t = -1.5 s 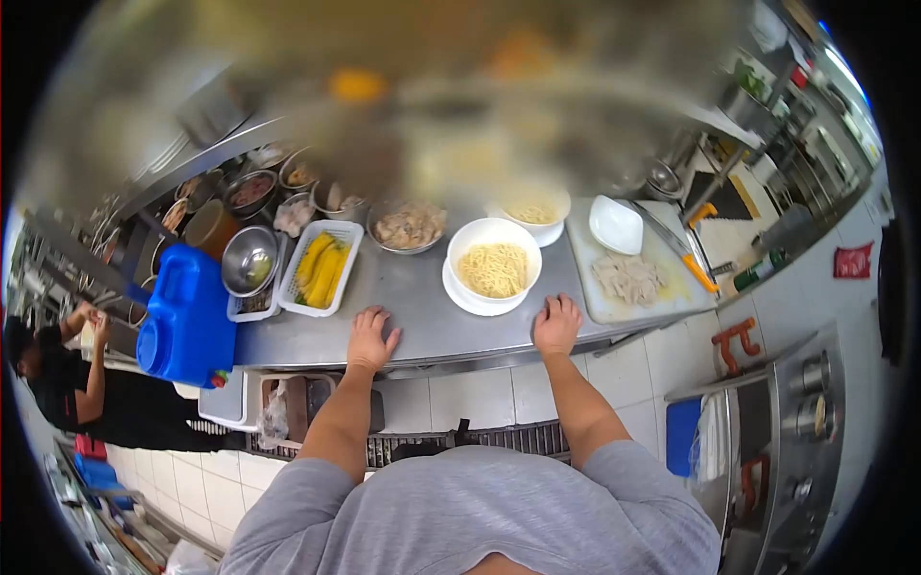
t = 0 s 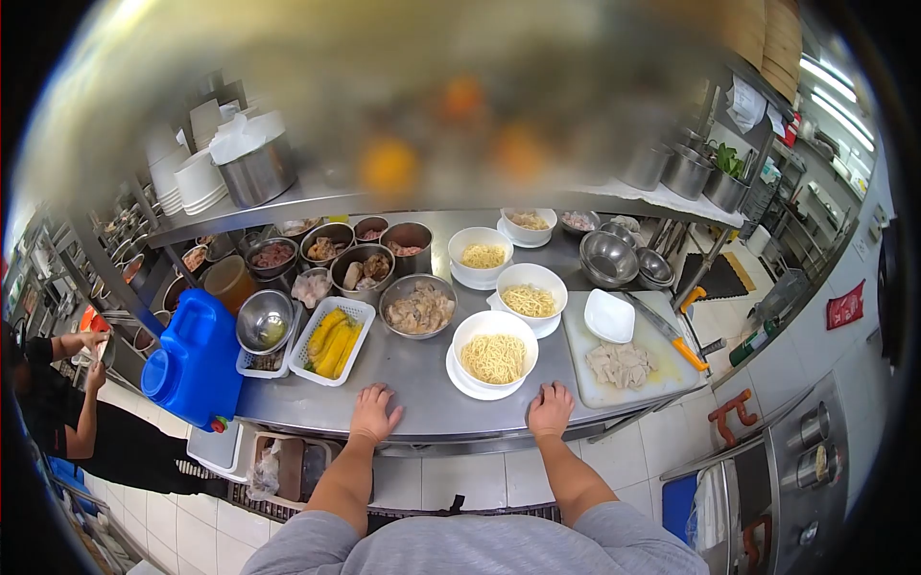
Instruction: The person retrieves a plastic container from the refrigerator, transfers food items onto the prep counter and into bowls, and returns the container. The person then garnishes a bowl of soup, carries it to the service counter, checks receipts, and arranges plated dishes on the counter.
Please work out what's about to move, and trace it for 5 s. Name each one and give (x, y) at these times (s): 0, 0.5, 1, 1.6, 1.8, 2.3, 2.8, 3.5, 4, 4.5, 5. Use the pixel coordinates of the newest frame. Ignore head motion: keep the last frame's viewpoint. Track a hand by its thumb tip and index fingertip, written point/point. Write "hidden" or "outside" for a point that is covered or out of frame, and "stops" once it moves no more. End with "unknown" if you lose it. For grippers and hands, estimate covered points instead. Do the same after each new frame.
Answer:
right hand: (541, 396)/(545, 387) (540, 397)/(545, 386) (541, 398)/(545, 387) outside unknown

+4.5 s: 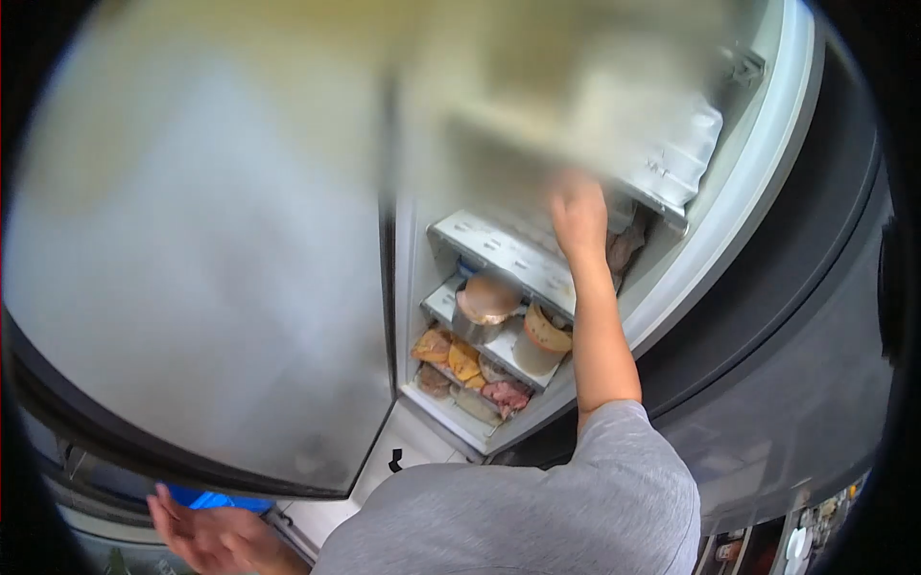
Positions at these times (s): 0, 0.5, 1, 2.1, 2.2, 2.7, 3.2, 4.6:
clear plastic container: hidden hidden (526, 353) outside outside hidden hidden hidden
clear plastic lid: hidden hidden (530, 316) outside outside hidden hidden hidden
left hand: (219, 541)/(168, 529) (343, 378)/(338, 359) (327, 370)/(439, 330) outside outside unknown
right hand: (556, 191)/(562, 171) (540, 15)/outside (538, 463)/(505, 481) unknown

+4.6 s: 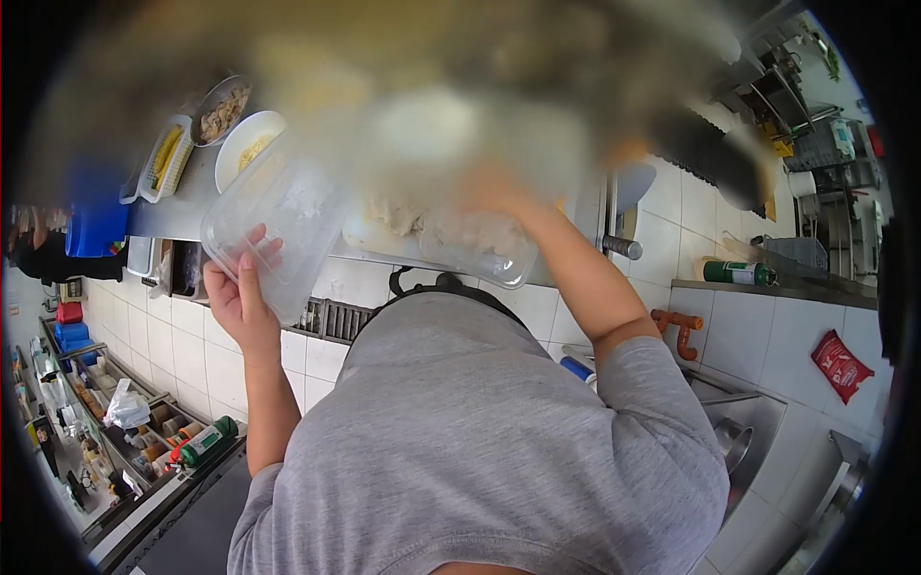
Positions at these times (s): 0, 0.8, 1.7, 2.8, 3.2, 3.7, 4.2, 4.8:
clear plastic lid: (281, 223) (279, 215) (257, 234) (259, 246) (267, 252) (256, 248) (313, 242) (199, 268)
clear plastic bag of dumplings: (478, 233) (487, 218) (485, 230) (499, 245) (501, 229) (494, 236) (487, 206) (483, 206)
left hand: (244, 255)/(243, 246) (238, 267)/(235, 265) (222, 290)/(219, 288) (225, 294)/(223, 290) (228, 288)/(227, 285) (214, 287)/(214, 283) (239, 292)/(248, 279) (194, 307)/(197, 293)
right hand: (467, 205)/(468, 179) (477, 210)/(497, 187) (458, 230)/(478, 200) (503, 245)/(513, 221) (509, 218)/(519, 208) (502, 228)/(503, 215) (503, 156)/(501, 152) (493, 186)/(497, 183)

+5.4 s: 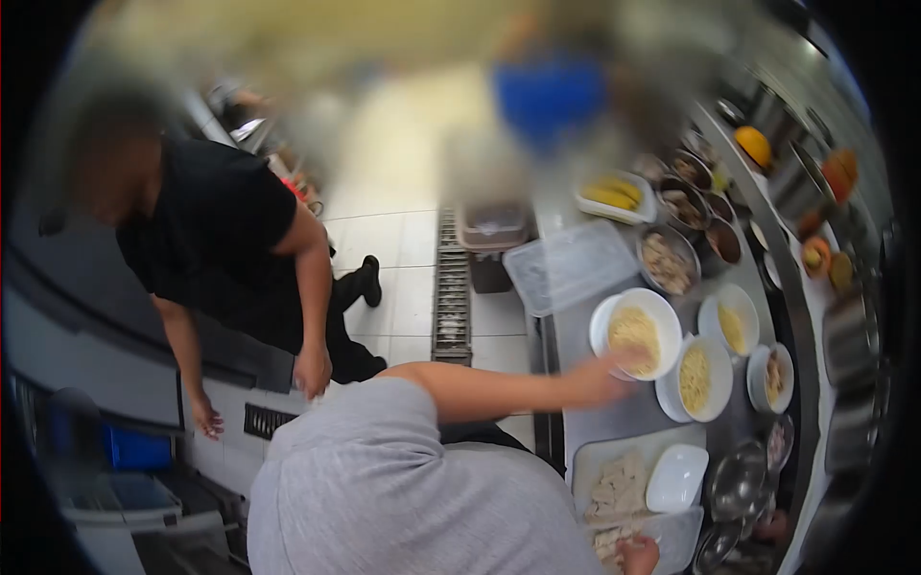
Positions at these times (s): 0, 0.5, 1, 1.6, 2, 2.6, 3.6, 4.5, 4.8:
handful of dumplings: hidden hidden hidden hidden hidden hidden (616, 568) outside outside
clear plastic bag of dumplings: (612, 546) (605, 564) (605, 559) (594, 566) (587, 564) (594, 556) (594, 561) (605, 547) (605, 547)
left hand: (630, 388)/(644, 356) (609, 564)/(627, 551) (612, 544)/(652, 532) (610, 551)/(661, 531) (604, 566)/(646, 539) (609, 561)/(646, 531) (608, 569)/(653, 549) (700, 557)/(716, 556) (706, 562)/(712, 561)
right hand: (623, 540)/(639, 537) (611, 552)/(621, 548) (632, 538)/(640, 530) (623, 561)/(630, 548) (612, 563)/(623, 551) (628, 561)/(638, 549) (624, 570)/(634, 552) outside outside

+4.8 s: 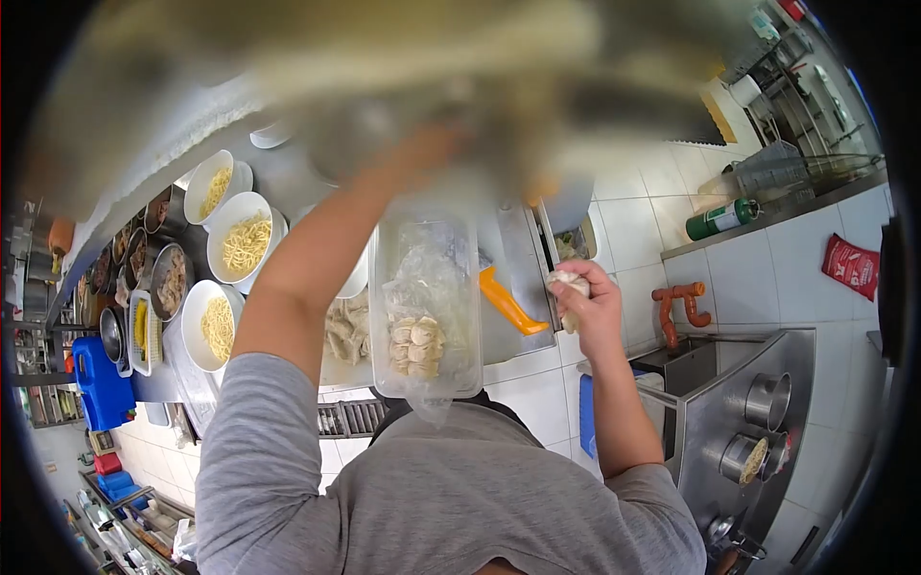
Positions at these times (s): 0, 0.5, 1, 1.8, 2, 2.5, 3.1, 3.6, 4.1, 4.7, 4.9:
small steel bowl: hidden (420, 242) (377, 128) (387, 129) (389, 129) (394, 129) (459, 133) stops
small steel bowl: hidden hidden hidden (449, 186) (394, 250) (250, 370) (259, 366) (243, 388) (249, 376) (277, 357) (260, 362)
handful of dumplings: (568, 290) (538, 238) (599, 272) (544, 210) (384, 242) (251, 377) (258, 366) (250, 386) (245, 379) (258, 371) (230, 377)
green bok choy: hidden hidden hidden hidden hidden hidden hidden hidden (216, 314) (279, 343) (259, 347)
left hand: (456, 161)/(460, 147) (392, 309)/(409, 295) (379, 158)/(381, 146) (423, 251)/(444, 235) (382, 318)/(396, 296) (280, 417)/(279, 398) (285, 401)/(276, 377) (272, 409)/(256, 388) (252, 418)/(237, 401) (249, 387)/(252, 380) (227, 396)/(226, 393)
right hand: (554, 288)/(558, 273) (538, 206)/(525, 192) (614, 243)/(602, 226) (543, 184)/(532, 163) (375, 231)/(375, 214) (350, 190)/(350, 171) (344, 189)/(340, 146) unknown

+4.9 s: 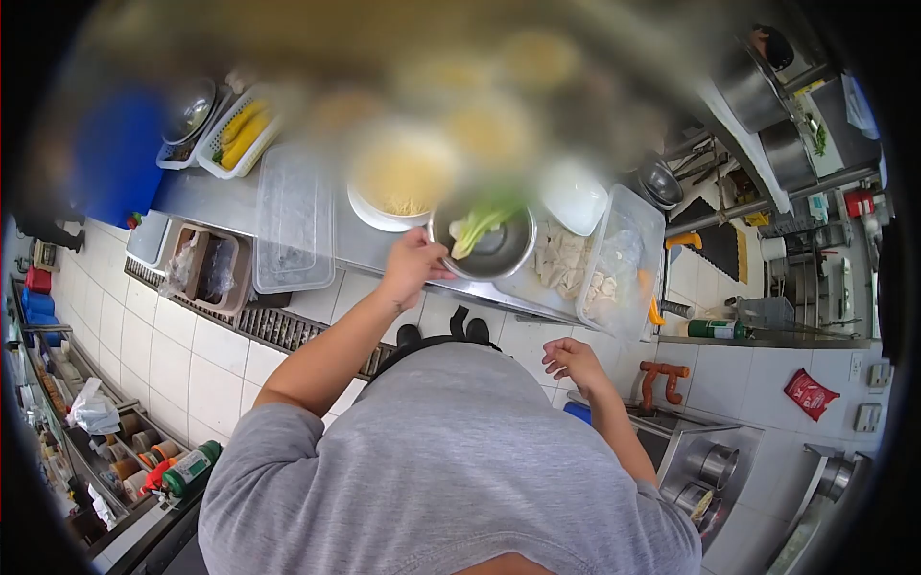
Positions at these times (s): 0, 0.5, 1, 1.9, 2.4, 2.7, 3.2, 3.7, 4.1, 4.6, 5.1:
clear plastic container: (622, 263) (622, 263) (622, 263) (623, 280) (620, 259) (635, 270) (448, 367) (392, 418) (431, 437) (466, 479) (438, 521)
clear plastic lid: (295, 218) (295, 218) (269, 250) (631, 278) (631, 258) (647, 275) (447, 369) (389, 422) (430, 443) (466, 483) (434, 529)
small steel bowl: (484, 236) (396, 156) stops
green bok choy: (482, 223) (397, 140) stops
left hand: (446, 246)/(438, 243) (314, 216)/(298, 227) (227, 312)/(230, 305) (615, 296)/(601, 278) (621, 283)/(598, 273) (647, 333)/(617, 310) (420, 456)/(416, 431) (360, 509)/(360, 507) (391, 521)/(390, 520) (436, 565)/(431, 565) outside/(434, 571)
right hand: (549, 349)/(547, 351) (554, 357)/(551, 356) (564, 358)/(555, 351) (610, 362)/(633, 325) (650, 315)/(644, 318) (675, 347)/(667, 338) (507, 435)/(497, 420) (435, 479)/(428, 466) (473, 494)/(464, 483) (516, 520)/(506, 511) (484, 552)/(477, 535)

